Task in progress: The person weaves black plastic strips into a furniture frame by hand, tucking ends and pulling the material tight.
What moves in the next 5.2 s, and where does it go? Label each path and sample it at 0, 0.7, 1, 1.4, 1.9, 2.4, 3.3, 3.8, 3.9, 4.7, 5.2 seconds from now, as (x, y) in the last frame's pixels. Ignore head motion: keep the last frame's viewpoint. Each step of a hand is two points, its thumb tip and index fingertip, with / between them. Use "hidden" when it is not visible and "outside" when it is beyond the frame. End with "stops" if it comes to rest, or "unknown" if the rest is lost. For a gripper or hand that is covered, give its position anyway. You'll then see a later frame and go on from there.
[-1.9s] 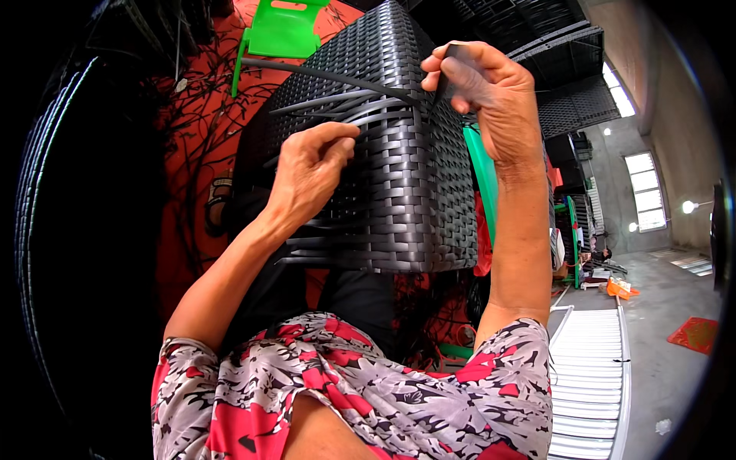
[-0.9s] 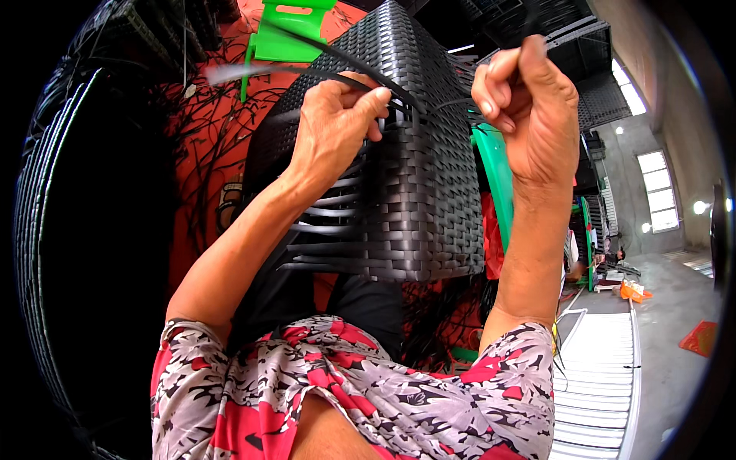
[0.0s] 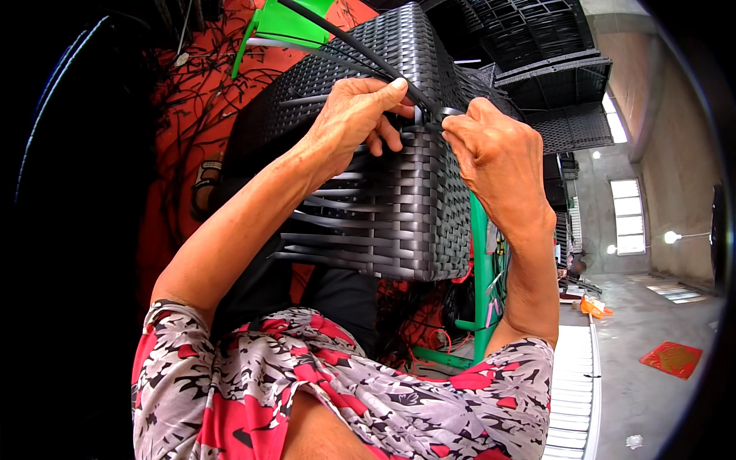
black woven wicker furniture frame: (385, 152) (380, 153) (378, 154) (376, 158) (379, 159) (386, 158) (367, 154) (389, 154) (396, 150) (388, 161) (380, 173)
black plastic weaving strip: (451, 113) (440, 112) (447, 114) (448, 118) (445, 107) (437, 113) (338, 127) (400, 110) (408, 108) (385, 117) (397, 119)
left hand: (406, 80)/(409, 109) (398, 92)/(410, 115) (398, 94)/(409, 114) (419, 105)/(417, 98) (436, 92)/(424, 93) (416, 117)/(424, 102) (261, 150)/(259, 146) (377, 126)/(383, 111) (380, 124)/(389, 107) (378, 124)/(391, 105) (380, 117)/(371, 115)
right hand: (455, 133)/(459, 129) (447, 145)/(451, 136) (453, 137)/(461, 137) (457, 158)/(461, 145) (452, 130)/(460, 130) (447, 129)/(447, 118) (453, 116)/(454, 105) (487, 106)/(486, 94) (486, 110)/(485, 98) (436, 131)/(430, 118) (428, 132)/(423, 132)

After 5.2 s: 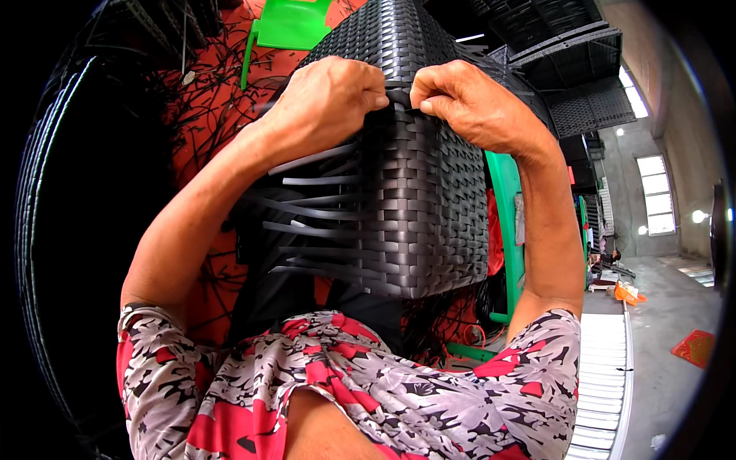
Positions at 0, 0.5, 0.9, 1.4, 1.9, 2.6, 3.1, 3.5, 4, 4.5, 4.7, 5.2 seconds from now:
black woven wicker furniture frame: (385, 155) (379, 158) (381, 145) (325, 138) (355, 154) (358, 165) (358, 166) (374, 156) (378, 132) (395, 124) (394, 117) (389, 111)
black plastic weaving strip: (397, 97) (369, 99) (344, 112) (308, 113) (401, 112) (407, 127) (393, 127) (363, 147) (339, 103) (400, 79) (390, 69) (385, 61)
left hand: (378, 96)/(369, 96) (366, 101)/(347, 123) (300, 138)/(296, 145) (289, 96)/(311, 136) (390, 125)/(383, 125) (403, 130)/(391, 132) (394, 129)/(384, 134) (326, 142)/(318, 143) (242, 135)/(241, 144) (391, 83)/(393, 89) (386, 74)/(388, 82) (380, 64)/(379, 71)
right hand: (431, 106)/(428, 108) (410, 98)/(409, 102) (437, 78)/(423, 75) (351, 109)/(315, 87) (421, 120)/(405, 108) (434, 132)/(421, 123) (417, 141)/(408, 134) (433, 97)/(420, 67) (423, 103)/(427, 93) (414, 68)/(417, 68) (402, 59)/(412, 56) (419, 55)/(411, 52)

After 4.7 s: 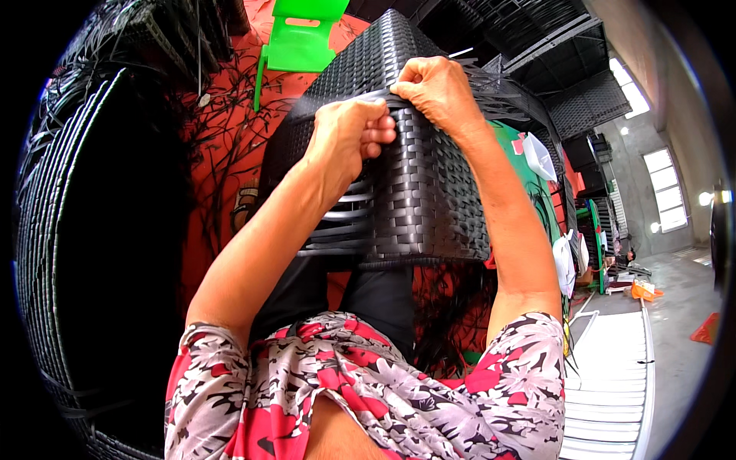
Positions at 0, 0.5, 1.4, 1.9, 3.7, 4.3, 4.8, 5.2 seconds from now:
black woven wicker furniture frame: (391, 144) (386, 138) (379, 139) (399, 148) (415, 147) (407, 164) (396, 174) (394, 178)
black plastic weaving strip: (385, 97) (379, 89) (388, 95) (419, 119) (338, 188) (490, 127) (464, 154) (446, 149)
left hand: (382, 103)/(384, 110) (375, 93)/(375, 99) (370, 88)/(373, 97) (406, 114)/(409, 129) (366, 180)/(378, 169) (424, 167)/(433, 150) (438, 165)/(442, 153) (435, 151)/(438, 142)
right hand: (396, 86)/(405, 82) (411, 80)/(403, 78) (413, 97)/(408, 95) (445, 127)/(444, 119) (371, 191)/(349, 150) (500, 157)/(502, 133) (477, 170)/(477, 161) (464, 162)/(470, 158)

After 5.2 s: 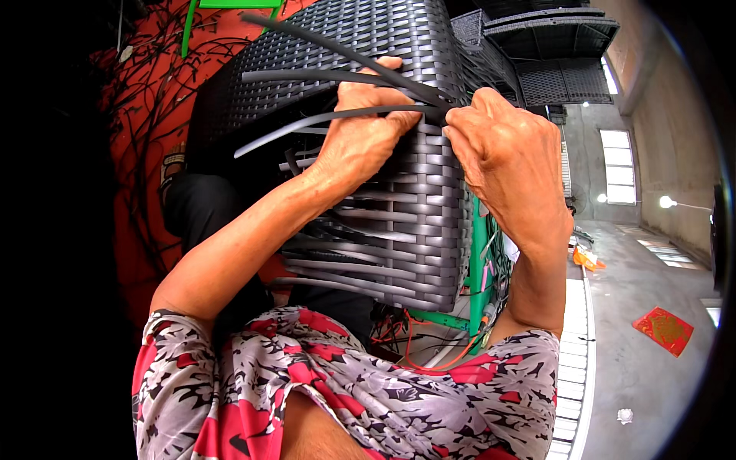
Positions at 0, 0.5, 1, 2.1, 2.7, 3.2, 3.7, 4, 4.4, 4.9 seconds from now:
black woven wicker furniture frame: (362, 144) (338, 140) (338, 140) (372, 133) (389, 132) (400, 138) (417, 157) (409, 164) (407, 159) (409, 141)
black plastic weaving strip: (431, 112) (315, 110) (334, 128) (420, 100) (388, 63) (391, 56) (415, 77) (420, 92) (395, 70) (425, 88)
left hand: (414, 111)/(416, 100) (241, 98)/(250, 100) (261, 137)/(277, 140) (394, 105)/(388, 97) (353, 58)/(350, 54) (359, 24)/(347, 29) (373, 36)/(361, 42) (379, 56)/(370, 62) (345, 65)/(341, 62) (381, 88)/(404, 60)
right hand: (457, 134)/(467, 131) (435, 146)/(443, 128) (405, 141)/(403, 120) (497, 98)/(491, 82) (438, 82)/(432, 62) (483, 105)/(484, 96) (464, 124)/(478, 129) (465, 134)/(482, 132) (461, 126)/(475, 121) (454, 106)/(462, 102)

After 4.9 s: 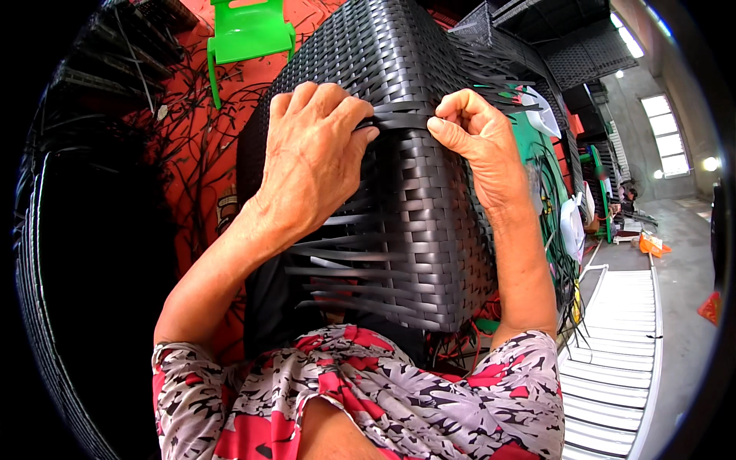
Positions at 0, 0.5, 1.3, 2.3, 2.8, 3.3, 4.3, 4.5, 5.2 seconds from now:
black woven wicker furniture frame: (389, 167) (385, 171) (375, 167) (373, 179) (373, 180) (359, 173) (371, 171) stops
black plastic weaving strip: (397, 117) (392, 121) (323, 95) (446, 70) (469, 227) (487, 232) (449, 119) (446, 115) (428, 130)
left hand: (360, 129)/(368, 102) (346, 136)/(360, 111) (316, 180)/(336, 156) (329, 98)/(327, 99) (324, 102)/(313, 102) (356, 191)/(366, 174) (402, 169)/(397, 132) (401, 162)/(400, 133) (402, 135)/(400, 120)
right hand: (428, 124)/(438, 117) (445, 120)/(445, 121) (444, 123)/(444, 118) (464, 110)/(424, 108) (428, 202)/(402, 163) (508, 223)/(479, 215) (473, 137)/(468, 119) (469, 126)/(458, 111) (459, 134)/(447, 124)

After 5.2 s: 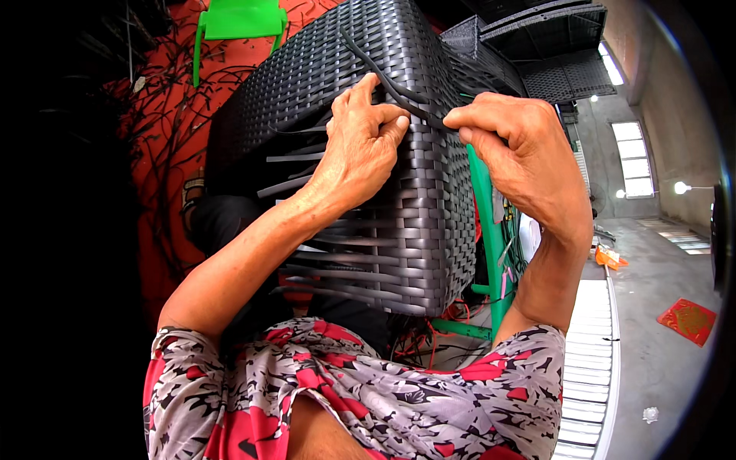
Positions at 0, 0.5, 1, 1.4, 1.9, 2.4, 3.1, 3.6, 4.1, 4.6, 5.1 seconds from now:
black woven wicker furniture frame: (368, 159) (367, 164) (366, 168) (367, 168) (369, 168) (369, 164) (363, 166) (365, 167) (355, 170) (344, 166) (349, 166)
black plastic weaving strip: (439, 122) (439, 124) (445, 124) (441, 123) (447, 124) (453, 119) (447, 118) (440, 121) (421, 114) (379, 108) (341, 150)
left hand: (405, 123)/(402, 109) (404, 126)/(402, 114) (405, 125)/(401, 111) (410, 120)/(398, 118) (416, 106)/(407, 115) (416, 105)/(414, 113) (415, 104)/(410, 116) (406, 116)/(402, 112) (391, 105)/(382, 112) (345, 91)/(338, 111) (278, 154)/(278, 169)
right hand: (469, 129)/(458, 119) (478, 128)/(465, 119) (482, 128)/(467, 119) (477, 124)/(462, 118) (480, 124)/(464, 113) (484, 126)/(471, 120) (479, 127)/(467, 123) (457, 121)/(450, 114) (444, 115)/(445, 107) (427, 116)/(442, 94) (440, 112)/(436, 98)

